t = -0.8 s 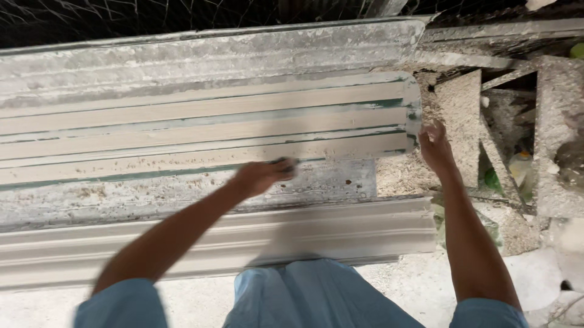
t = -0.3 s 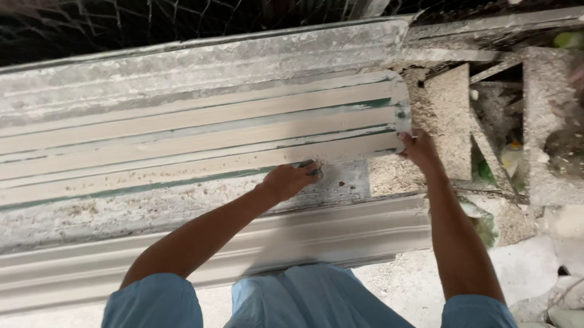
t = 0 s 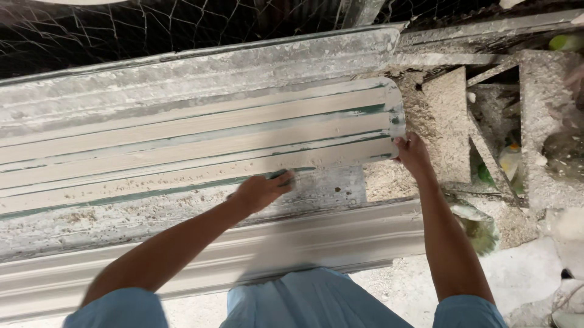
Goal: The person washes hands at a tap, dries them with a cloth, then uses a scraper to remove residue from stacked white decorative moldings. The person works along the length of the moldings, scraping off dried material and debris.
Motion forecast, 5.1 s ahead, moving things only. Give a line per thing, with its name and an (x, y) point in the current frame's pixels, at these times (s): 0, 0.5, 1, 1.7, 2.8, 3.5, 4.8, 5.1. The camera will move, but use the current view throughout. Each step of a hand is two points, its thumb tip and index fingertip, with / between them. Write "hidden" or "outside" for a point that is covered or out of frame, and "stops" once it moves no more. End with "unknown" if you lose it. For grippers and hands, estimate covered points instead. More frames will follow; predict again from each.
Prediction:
small dark-handled scraper: (274, 177) (269, 184) (223, 193) (311, 173) (286, 175) (280, 176) (308, 165) (289, 167)
left hand: (271, 190)/(293, 184) (258, 194)/(280, 190) (222, 204)/(224, 198) (314, 181)/(318, 174) (283, 192)/(306, 179) (284, 186)/(306, 183) (302, 176)/(323, 173) (291, 179)/(310, 177)

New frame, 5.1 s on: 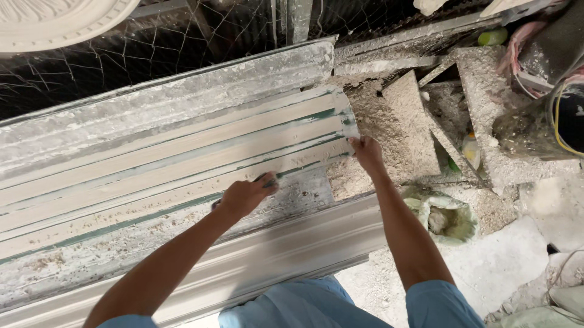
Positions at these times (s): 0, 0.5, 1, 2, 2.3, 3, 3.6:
small dark-handled scraper: (258, 181) (258, 181) (269, 182) (335, 159) (331, 161) (341, 158) (335, 138)
left hand: (261, 192)/(280, 187) (265, 189)/(283, 183) (275, 191)/(293, 185) (320, 174)/(332, 167) (331, 169)/(344, 162) (350, 168)/(352, 159) (353, 156)/(346, 137)
right hand: (347, 133)/(351, 143) (350, 134)/(351, 141) (349, 134)/(350, 142) (350, 138)/(353, 147) (363, 147)/(360, 140) (375, 145)/(360, 143) (350, 144)/(339, 144)

